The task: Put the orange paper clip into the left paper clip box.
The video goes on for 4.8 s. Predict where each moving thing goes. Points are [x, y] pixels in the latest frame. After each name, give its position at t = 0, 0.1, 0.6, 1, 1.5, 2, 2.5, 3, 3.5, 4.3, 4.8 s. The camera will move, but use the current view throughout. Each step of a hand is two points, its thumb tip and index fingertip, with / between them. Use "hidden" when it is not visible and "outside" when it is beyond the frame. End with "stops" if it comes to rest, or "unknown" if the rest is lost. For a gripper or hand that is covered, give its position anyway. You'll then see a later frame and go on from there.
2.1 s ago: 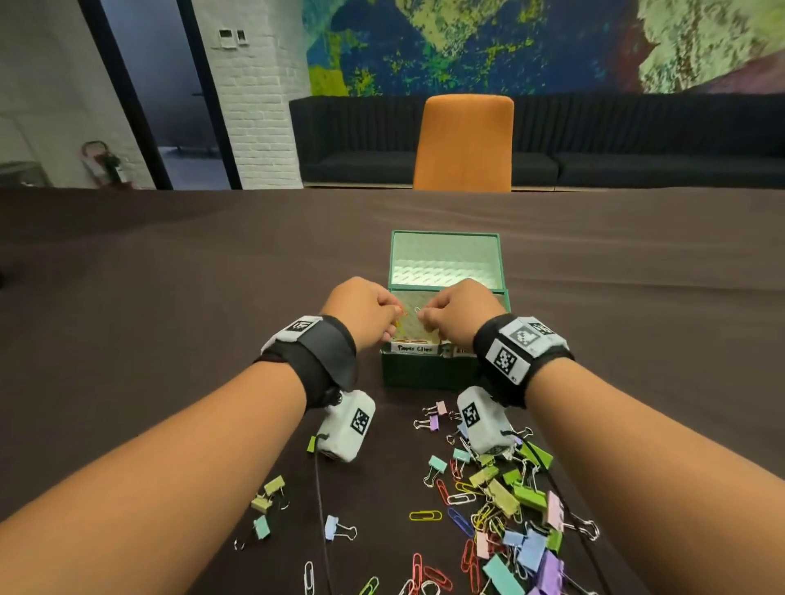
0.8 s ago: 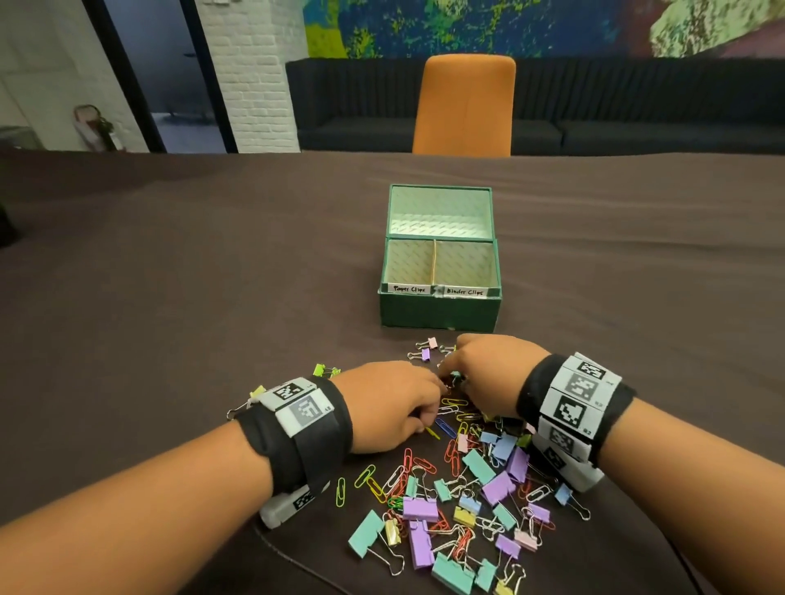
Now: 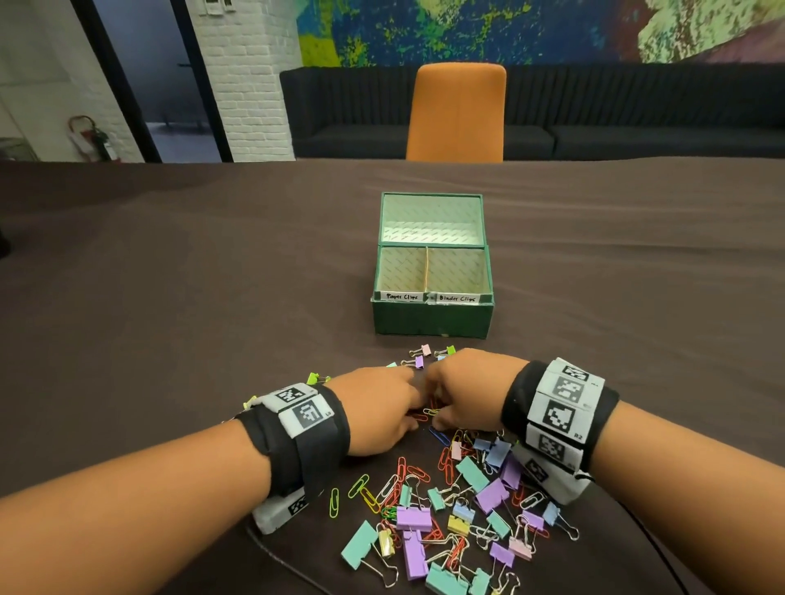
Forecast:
yellow paper clip: [369, 499] [369, 499] [369, 499] [369, 499] [369, 499] [369, 499] [354, 483] hidden hidden [343, 498] [343, 498]
purple binder clip: hidden hidden hidden hidden [415, 516] [415, 516] [415, 516] [409, 513] [411, 441] [415, 436] [417, 434]
left hand: [417, 423]/[423, 407] [415, 420]/[415, 419] [389, 341]/[385, 347] [394, 273]/[398, 273] [376, 393]/[393, 378] [377, 485]/[413, 455] [353, 482]/[365, 462] [345, 497]/[366, 479] [360, 517]/[407, 475] [335, 465]/[349, 467] [350, 421]/[355, 417]
right hand: [433, 421]/[431, 401] [432, 417]/[425, 403] [448, 411]/[450, 411] [423, 266]/[412, 263] [447, 380]/[435, 380] [426, 448]/[406, 448] [427, 476]/[376, 469] [416, 498]/[382, 486] [422, 437]/[409, 423] [408, 506]/[419, 474] [404, 519]/[387, 524]

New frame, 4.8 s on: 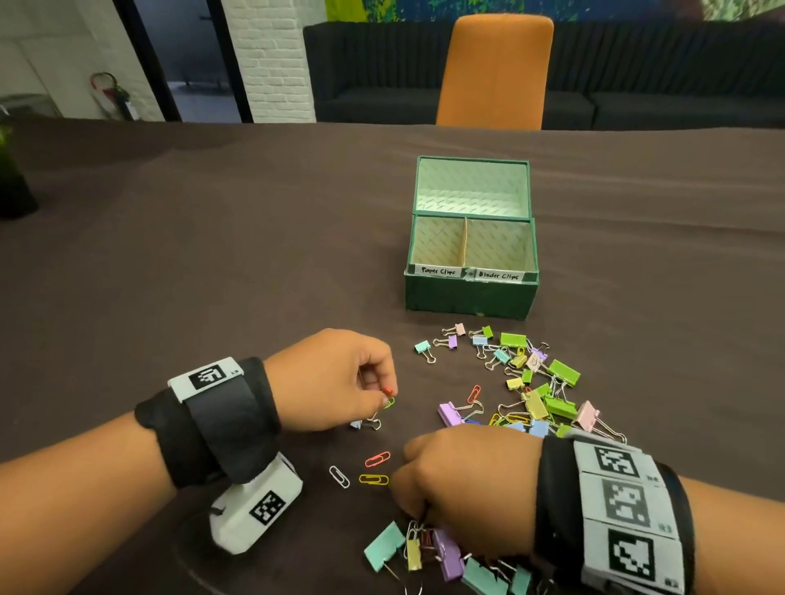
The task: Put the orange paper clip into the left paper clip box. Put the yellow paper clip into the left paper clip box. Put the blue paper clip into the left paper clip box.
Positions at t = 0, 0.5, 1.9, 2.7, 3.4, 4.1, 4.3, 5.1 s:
yellow paper clip: [374, 478] [374, 478] [370, 486] [335, 545] hidden hidden hidden hidden
left hand: [383, 400]/[388, 397] [426, 231]/[428, 232] [370, 488]/[379, 484] [340, 554]/[361, 528] [346, 568]/[362, 559] [445, 238]/[450, 242] [437, 233]/[443, 231] [301, 426]/[323, 387]
right hand: [439, 506]/[421, 509] [461, 253]/[459, 242] [447, 521]/[440, 526] [464, 331]/[459, 326] [445, 244]/[441, 242] [489, 512]/[477, 523] [484, 504]/[485, 514] [429, 521]/[392, 463]

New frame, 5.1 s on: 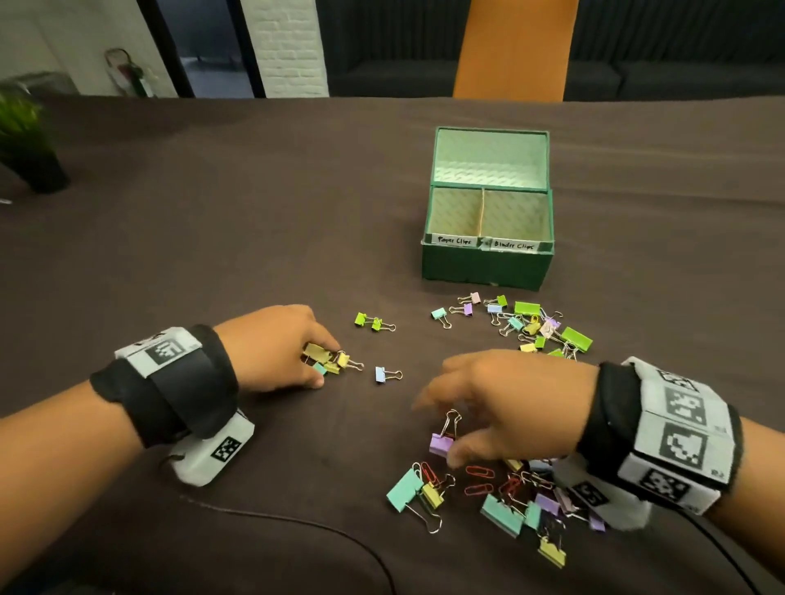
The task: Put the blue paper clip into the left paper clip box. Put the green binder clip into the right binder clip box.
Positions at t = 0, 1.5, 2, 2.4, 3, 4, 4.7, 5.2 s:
green binder clip: [527, 309] [531, 309] [535, 224] [525, 229] [513, 235] stops
small teal binder clip: [439, 314] [439, 314] [439, 314] [439, 314] [439, 314] [418, 325] hidden hidden
left hand: [326, 383]/[345, 348] [373, 316]/[385, 298] [372, 328]/[373, 328] [376, 315]/[380, 315] [503, 201]/[488, 208] [424, 329]/[428, 325] [518, 204]/[504, 194] [394, 330]/[410, 312]
right hand: [446, 462]/[411, 413] [530, 310]/[530, 304] [530, 232]/[532, 217] [502, 233]/[503, 231] [519, 298]/[506, 302] [474, 316]/[464, 318] [526, 212]/[522, 196] [498, 324]/[488, 307]

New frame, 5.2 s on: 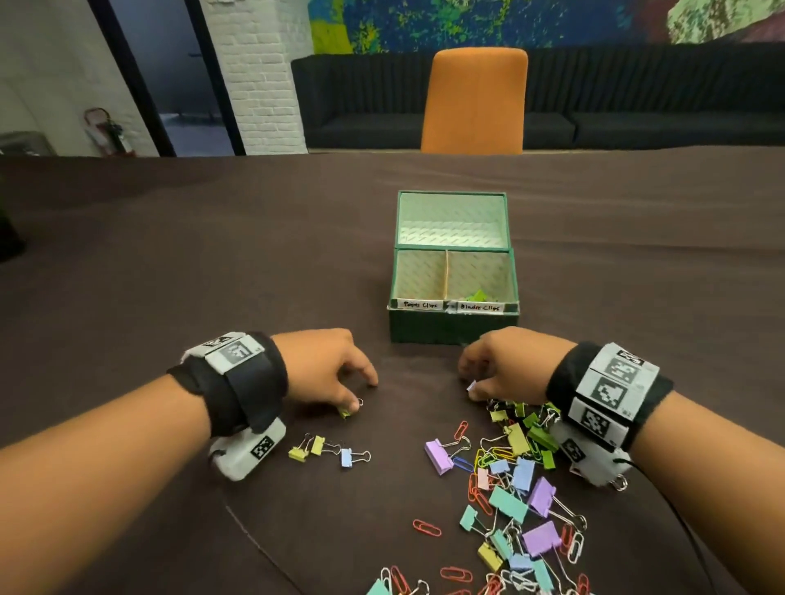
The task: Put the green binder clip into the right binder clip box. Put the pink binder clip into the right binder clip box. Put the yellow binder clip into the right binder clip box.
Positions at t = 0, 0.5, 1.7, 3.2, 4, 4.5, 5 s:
small blue binder clip: [348, 458] [348, 458] [353, 461] [471, 287] hidden hidden hidden
yellow binder clip: [518, 439] [518, 439] [518, 439] [518, 439] [518, 439] [523, 436] [462, 294]
left hand: [359, 407]/[377, 383] [397, 369]/[405, 355] [348, 476]/[370, 454] [461, 278]/[482, 271] [394, 421]/[402, 422] [511, 443]/[499, 429] [457, 313]/[436, 320]
right hand: [467, 394]/[457, 374] [483, 336]/[474, 333] [440, 472]/[425, 444] [517, 415]/[504, 420] [508, 380]/[516, 390] [511, 404]/[517, 404] [498, 278]/[484, 269]

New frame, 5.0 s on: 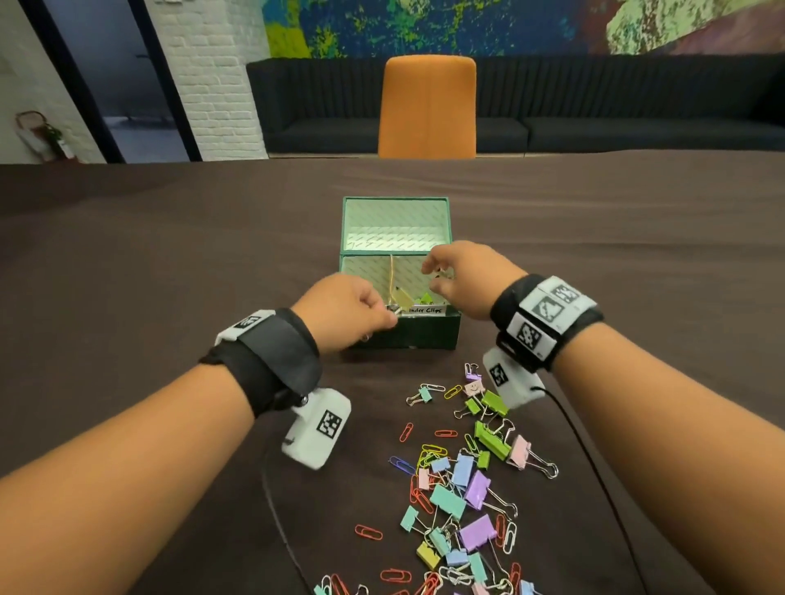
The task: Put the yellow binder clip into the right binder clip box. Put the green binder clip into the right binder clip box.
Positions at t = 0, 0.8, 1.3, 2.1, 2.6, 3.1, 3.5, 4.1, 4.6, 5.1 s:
large pink binder clip: [520, 451] [520, 451] [520, 451] [520, 451] [520, 451] [520, 451] [520, 451] [530, 443] [465, 366] [409, 300]
green binder clip: [494, 402] [494, 402] [494, 402] [494, 402] [494, 402] [518, 394] [505, 358] [485, 300] [467, 248] hidden
green binder clip: [492, 442] [492, 442] [492, 442] [492, 442] [492, 442] [492, 442] [495, 444] [479, 437] [415, 273] [424, 299]
left hand: [397, 317]/[377, 326] [425, 358]/[434, 347] [428, 401]/[428, 390] [448, 423]/[449, 390] [445, 357]/[427, 352] [446, 293]/[446, 293] [497, 453]/[504, 421] [470, 440]/[468, 425] [410, 290]/[399, 277] [404, 295]/[403, 290]
right hand: [436, 282]/[424, 273] [473, 384]/[459, 378] [482, 361]/[476, 374] [474, 391]/[479, 379] [453, 274]/[450, 245] [512, 412]/[504, 392] [518, 393]/[521, 389] [531, 459]/[527, 438] [437, 265]/[445, 255] [454, 396]/[450, 379]

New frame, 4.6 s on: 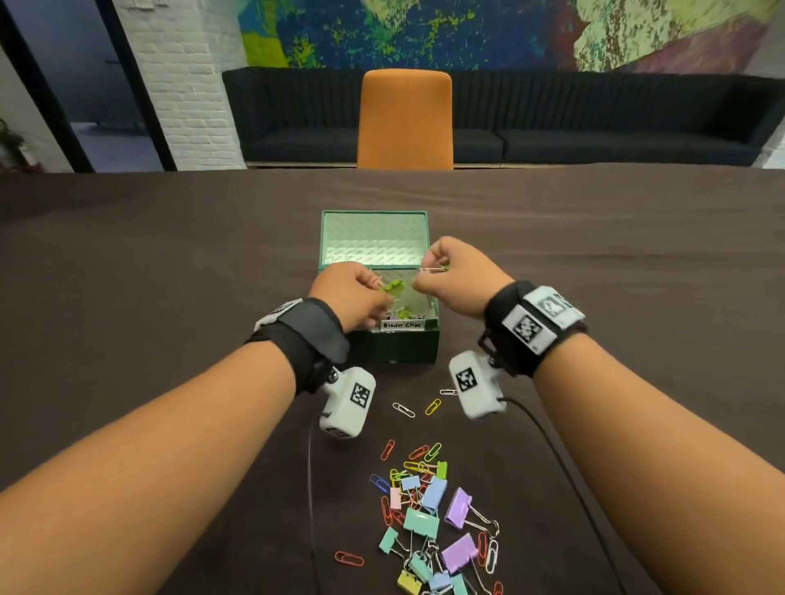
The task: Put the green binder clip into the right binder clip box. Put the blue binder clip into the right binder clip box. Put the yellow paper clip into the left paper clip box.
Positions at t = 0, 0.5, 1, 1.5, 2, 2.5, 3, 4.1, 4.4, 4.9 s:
large pink binder clip: [442, 378] [387, 314] stops
green binder clip: [394, 287] [403, 313] hidden hidden hidden hidden hidden hidden hidden hidden
large blue binder clip: [433, 493] [433, 493] [433, 493] [433, 493] [416, 430] hidden hidden hidden hidden hidden
yellow paper clip: [433, 406] [433, 406] [433, 406] [433, 406] [433, 406] [433, 406] hidden [368, 308] hidden hidden
left hand: [389, 304]/[377, 292] [383, 309]/[381, 305] [417, 553]/[419, 481] [373, 476]/[390, 463] [364, 401]/[369, 384] [377, 306]/[388, 286] [410, 459]/[425, 415] [331, 311]/[334, 309] [331, 297]/[338, 297] [383, 493]/[395, 459]
right hand: [415, 280]/[423, 270] [434, 412]/[430, 395] [446, 514]/[439, 492] [460, 462]/[460, 476] [418, 449]/[427, 428] [407, 294]/[409, 269] [435, 425]/[413, 407] [372, 311]/[369, 313] [378, 298]/[367, 298] [405, 504]/[395, 463]

